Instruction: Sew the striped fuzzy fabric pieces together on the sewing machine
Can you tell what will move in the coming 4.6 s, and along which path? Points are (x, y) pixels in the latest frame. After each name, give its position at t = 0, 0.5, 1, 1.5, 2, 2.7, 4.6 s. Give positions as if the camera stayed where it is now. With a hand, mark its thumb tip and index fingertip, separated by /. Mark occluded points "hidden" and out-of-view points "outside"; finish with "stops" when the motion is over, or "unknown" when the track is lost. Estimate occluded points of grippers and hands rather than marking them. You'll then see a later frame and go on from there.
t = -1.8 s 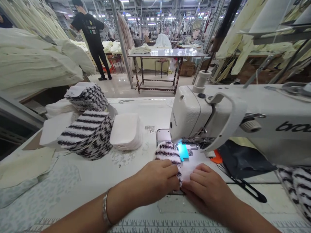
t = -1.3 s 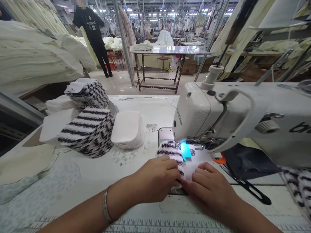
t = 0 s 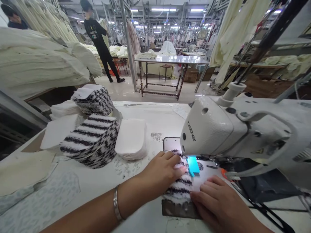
black-and-white striped fuzzy fabric piece: (179, 180) (177, 168) (175, 157) (172, 150) (171, 145) (172, 183) hidden
left hand: (180, 173)/(186, 170) (186, 188)/(189, 187) (186, 179)/(187, 179) (185, 168)/(185, 169) (185, 162)/(181, 163) (170, 188)/(169, 194) (147, 181)/(152, 182)
right hand: (201, 197)/(194, 201) (198, 191)/(196, 197) (194, 183)/(194, 188) (194, 180)/(189, 177) (194, 181)/(188, 177) (199, 211)/(193, 184) unknown

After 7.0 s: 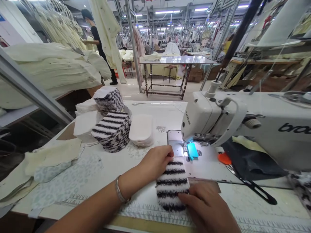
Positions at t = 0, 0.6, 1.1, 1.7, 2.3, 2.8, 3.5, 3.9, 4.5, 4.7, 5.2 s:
black-and-white striped fuzzy fabric piece: (173, 183) (174, 185) (174, 183) (174, 184) (179, 173) (180, 168) (178, 162) (178, 162) (177, 154) (177, 154) (177, 152)
left hand: (170, 157)/(172, 158) (172, 157)/(174, 160) (173, 158)/(174, 161) (174, 157)/(175, 160) (185, 163)/(186, 159) (187, 158)/(187, 155) (190, 174)/(189, 174) (188, 170)/(191, 171) (188, 163)/(189, 160) (188, 160)/(188, 159) (187, 159)/(188, 160)
right hand: (192, 201)/(182, 198) (196, 203)/(187, 201) (196, 204)/(187, 202) (195, 205)/(187, 204) (198, 190)/(188, 191) (198, 182)/(190, 183) (198, 183)/(190, 184) (199, 182)/(191, 184) (194, 168)/(187, 170) (193, 166)/(187, 168) (193, 165)/(186, 167)

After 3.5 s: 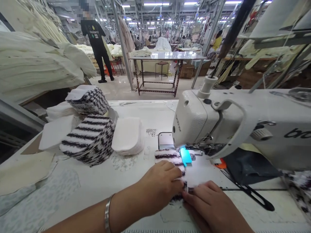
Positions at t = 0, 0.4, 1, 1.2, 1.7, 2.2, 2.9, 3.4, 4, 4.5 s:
black-and-white striped fuzzy fabric piece: (170, 172) (170, 172) (168, 162) (168, 161) (168, 159) (168, 155) (164, 153) (165, 152) (164, 153) (163, 154)
left hand: (183, 187)/(182, 187) (180, 183)/(184, 183) (181, 174)/(182, 169) (181, 169)/(181, 167) (180, 170)/(181, 169) (177, 166)/(177, 166) (176, 159)/(176, 160) (178, 160)/(175, 159) (174, 163)/(176, 164) (176, 163)/(176, 164)
right hand: (192, 198)/(183, 198) (193, 197)/(184, 199) (188, 179)/(180, 180) (186, 176)/(180, 178) (186, 176)/(179, 177) (187, 172)/(179, 169) (186, 175)/(183, 178) (183, 174)/(181, 180) (186, 171)/(186, 179) (190, 172)/(182, 171)

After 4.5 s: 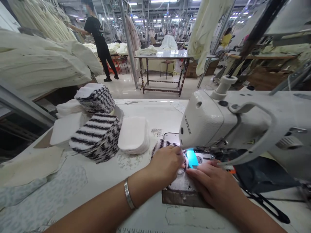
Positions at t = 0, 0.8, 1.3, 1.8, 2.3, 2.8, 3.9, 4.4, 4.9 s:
black-and-white striped fuzzy fabric piece: (169, 155) (171, 156) (171, 155) (169, 157) (169, 158) (172, 157) (171, 158) (170, 159) (173, 164)
left hand: (182, 165)/(181, 166) (166, 154)/(168, 159) (180, 165)/(180, 167) (181, 166)/(181, 168) (183, 165)/(182, 166) (165, 155)/(175, 155) (181, 163)/(183, 164) (182, 164)/(183, 164) (185, 162)/(182, 161)
right hand: (197, 175)/(188, 174) (192, 175)/(191, 181) (192, 173)/(193, 181) (192, 170)/(191, 177) (192, 171)/(187, 170) (187, 172)/(187, 175) (191, 173)/(187, 176) (195, 173)/(189, 174) (199, 167)/(194, 166)

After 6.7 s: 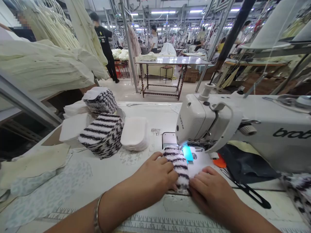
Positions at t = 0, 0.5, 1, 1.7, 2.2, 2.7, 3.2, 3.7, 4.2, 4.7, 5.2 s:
black-and-white striped fuzzy fabric piece: (176, 170) (177, 168) (176, 166) (175, 165) (174, 166) (175, 168) (174, 164) (173, 161) (172, 155) (171, 148) (171, 145)
left hand: (177, 180)/(172, 180) (184, 179)/(181, 175) (184, 185)/(181, 187) (185, 182)/(181, 187) (184, 173)/(182, 179) (182, 174)/(185, 162) (183, 171)/(184, 160) (181, 166)/(183, 158) (182, 165)/(182, 162) (181, 160)/(180, 160) (180, 156)/(178, 156)
right hand: (193, 184)/(196, 194) (193, 187)/(193, 194) (194, 193)/(192, 198) (197, 186)/(191, 186) (191, 178)/(186, 179) (187, 180)/(182, 183) (187, 177)/(184, 181) (185, 172)/(183, 176) (186, 169)/(187, 174) (186, 163)/(183, 164) (188, 165)/(182, 162)

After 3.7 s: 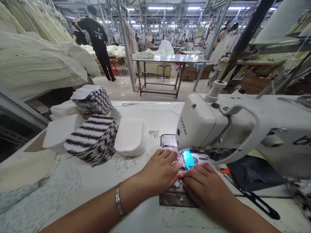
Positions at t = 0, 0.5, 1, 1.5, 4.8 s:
black-and-white striped fuzzy fabric piece: (173, 167) (171, 161) (170, 153) (170, 149) hidden
white rounded fabric piece: (129, 135) (129, 135) (129, 135) (129, 135) (157, 206)
left hand: (182, 173)/(183, 163) (183, 172)/(183, 168) (181, 166)/(181, 166) (180, 161)/(178, 161) (127, 175)/(128, 167)
right hand: (187, 181)/(184, 185) (188, 178)/(188, 182) (187, 170)/(183, 170) (189, 172)/(183, 168) unknown

